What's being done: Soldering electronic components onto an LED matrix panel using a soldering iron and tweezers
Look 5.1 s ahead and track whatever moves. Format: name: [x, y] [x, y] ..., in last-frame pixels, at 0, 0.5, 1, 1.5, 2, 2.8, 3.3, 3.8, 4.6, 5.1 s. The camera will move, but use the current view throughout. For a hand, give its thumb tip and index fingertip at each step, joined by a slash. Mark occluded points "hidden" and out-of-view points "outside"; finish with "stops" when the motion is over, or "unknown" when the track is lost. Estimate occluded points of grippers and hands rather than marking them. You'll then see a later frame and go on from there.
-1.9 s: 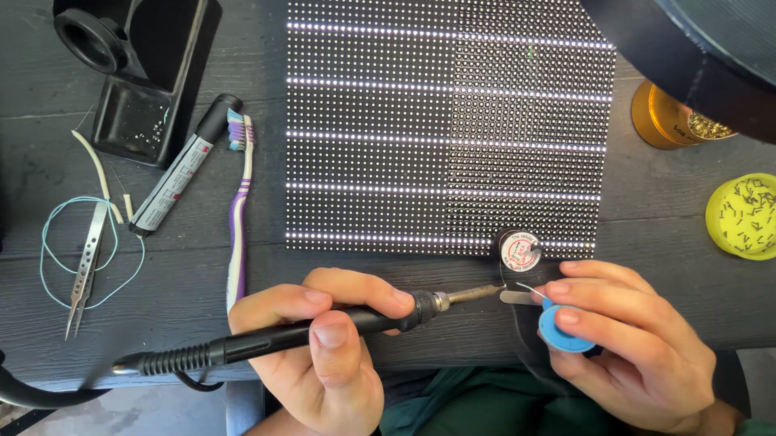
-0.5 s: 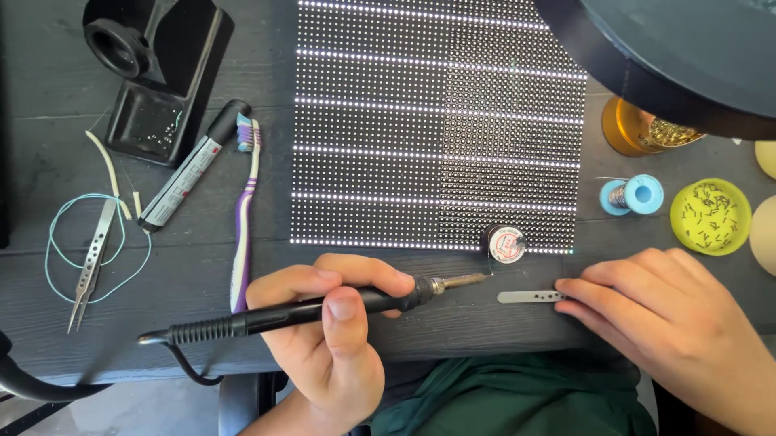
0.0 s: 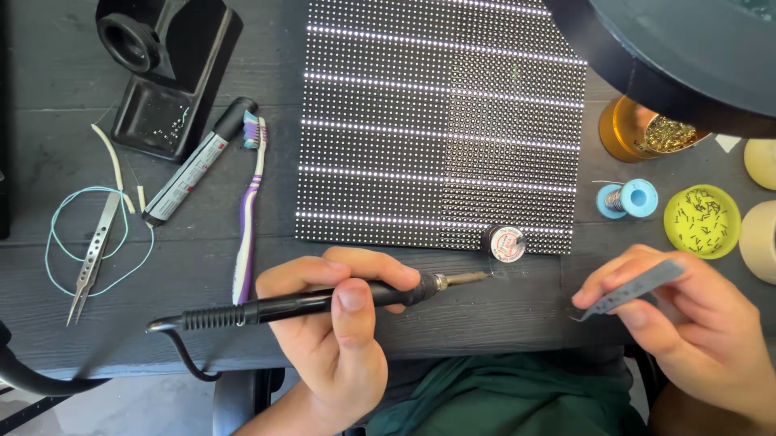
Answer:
curved-tip metal tweezers: [628, 291] [653, 262] [608, 255] [588, 250] stops
left hand: [344, 286]/[335, 279] [346, 285]/[333, 275] [343, 283]/[330, 274] [343, 280]/[332, 269] [344, 278]/[332, 269] [357, 281]/[345, 265] stops
right hand: [629, 305]/[610, 284] [628, 279]/[611, 249] [586, 263]/[590, 246] [567, 258]/[573, 242] [558, 253]/[560, 240] [560, 254]/[566, 240] stops

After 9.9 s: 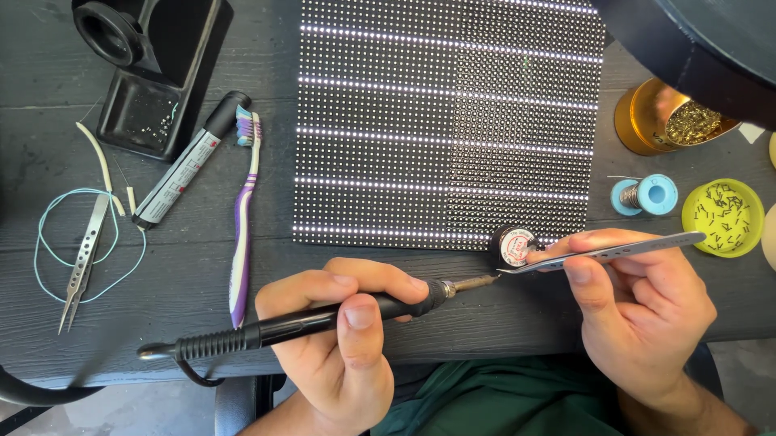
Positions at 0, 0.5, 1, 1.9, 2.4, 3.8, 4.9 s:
black soldering iron: [324, 319] [322, 321] [322, 322] [325, 318] [324, 319] [333, 392] outside
curved-tip metal tweezers: [605, 253] [605, 253] [604, 254] [603, 253] [602, 252] [662, 281] [598, 218]
left hand: [353, 301]/[343, 288] [353, 303]/[339, 291] [351, 304]/[341, 290] [353, 301]/[343, 288] [357, 302]/[343, 292] [343, 390]/[326, 351] outside
right hand: [578, 258]/[586, 246] [578, 256]/[586, 245] [578, 260]/[586, 248] [576, 259]/[585, 247] [575, 259]/[584, 245] [687, 308]/[680, 281] outside

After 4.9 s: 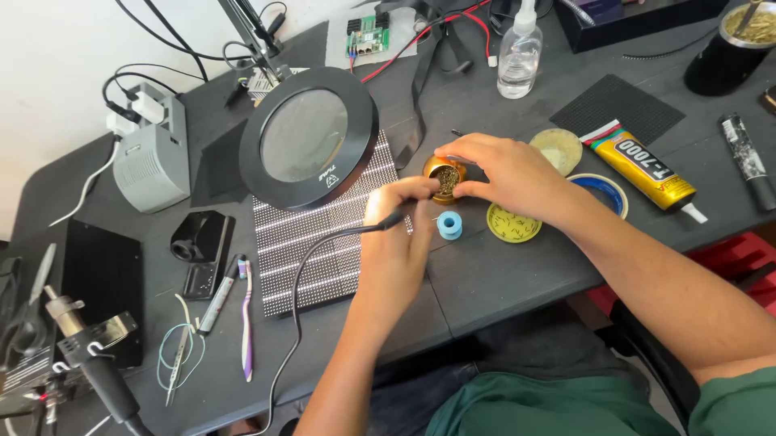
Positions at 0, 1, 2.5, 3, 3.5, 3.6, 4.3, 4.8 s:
black soldering iron: [406, 210] [220, 323] [296, 277] [284, 281] [282, 281] [280, 279] [301, 273] [301, 274]
curved-tip metal tweezers: [409, 224] [409, 224] [409, 224] [391, 267] [394, 273] [394, 275] [385, 283] [417, 239]
small black cylinder with round labelled silver top: [379, 279] [379, 279] [379, 279] [377, 269] [371, 270] [369, 271] [353, 276] [340, 249]
LED matrix panel: [330, 224] [330, 224] [311, 218] [301, 227] [291, 224] stops
left hand: [423, 203]/[427, 191] [155, 347]/[171, 317] [309, 298]/[312, 293] [292, 303]/[296, 297] [288, 305]/[292, 299] [287, 305]/[294, 296] [314, 284]/[317, 282] [315, 279]/[315, 281]
right hand: [456, 191]/[439, 155] [369, 293]/[348, 269] [406, 286]/[357, 235] [362, 274]/[349, 250] [366, 268]/[349, 255] [364, 267]/[349, 255] [354, 271]/[337, 264] [359, 241]/[350, 242]

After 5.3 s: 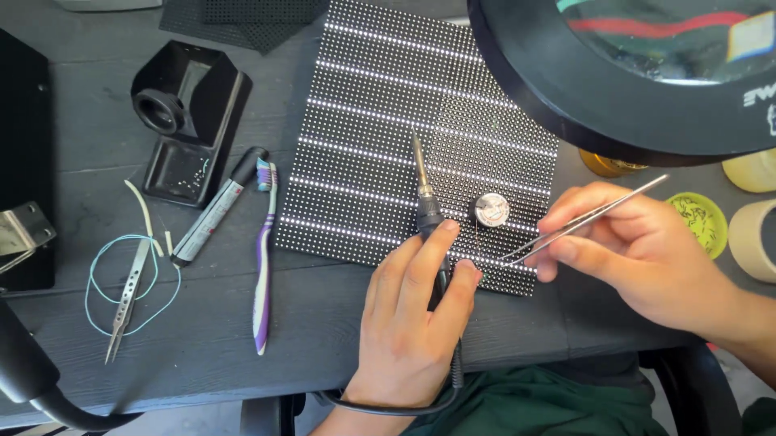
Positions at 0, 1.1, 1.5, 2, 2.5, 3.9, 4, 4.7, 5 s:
black soldering iron: [433, 236] [437, 236] [437, 240] [436, 241] [435, 240] [416, 270] [412, 291] [377, 359] [390, 369]
curved-tip metal tweezers: [584, 218] [557, 229] [556, 230] [558, 223] [557, 226] [566, 231] [568, 237] [536, 246] [529, 248]
left hand: [471, 270]/[467, 265] [484, 274]/[470, 267] [480, 271]/[471, 265] [478, 276]/[470, 270] [486, 277]/[472, 273] [438, 302]/[413, 312] [418, 343]/[367, 350] [348, 382]/[342, 380] [379, 373]/[406, 374]
right hand: [558, 249]/[545, 230] [530, 248]/[526, 242] [530, 255]/[520, 248] [532, 244]/[531, 237] [531, 244]/[529, 240] [540, 253]/[534, 240] [539, 259]/[531, 242] [509, 268]/[502, 256] [504, 268]/[497, 257]

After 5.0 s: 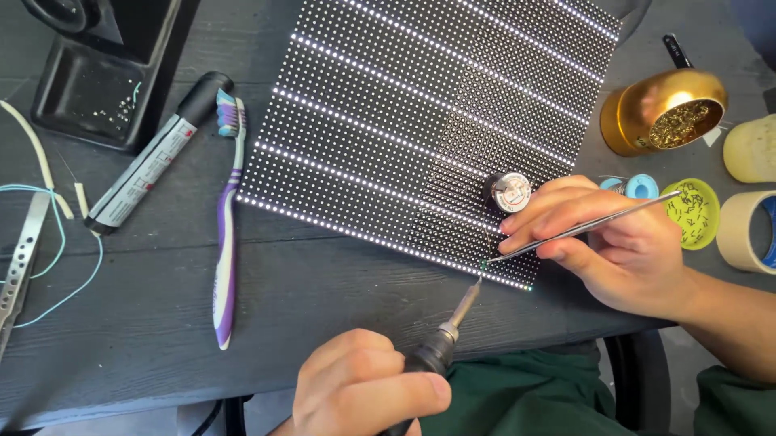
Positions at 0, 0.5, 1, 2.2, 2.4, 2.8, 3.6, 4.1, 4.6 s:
black soldering iron: [421, 381] [438, 380] [448, 380] [459, 381] [461, 379] [464, 376] [465, 371] [466, 370] [459, 375]
left hand: [411, 391]/[439, 386] [422, 402]/[454, 383] [427, 408]/[468, 388] [442, 408]/[480, 383] [442, 402]/[483, 380] [455, 411]/[483, 379] outside/[489, 367] outside/[486, 367] [456, 430]/[474, 372]

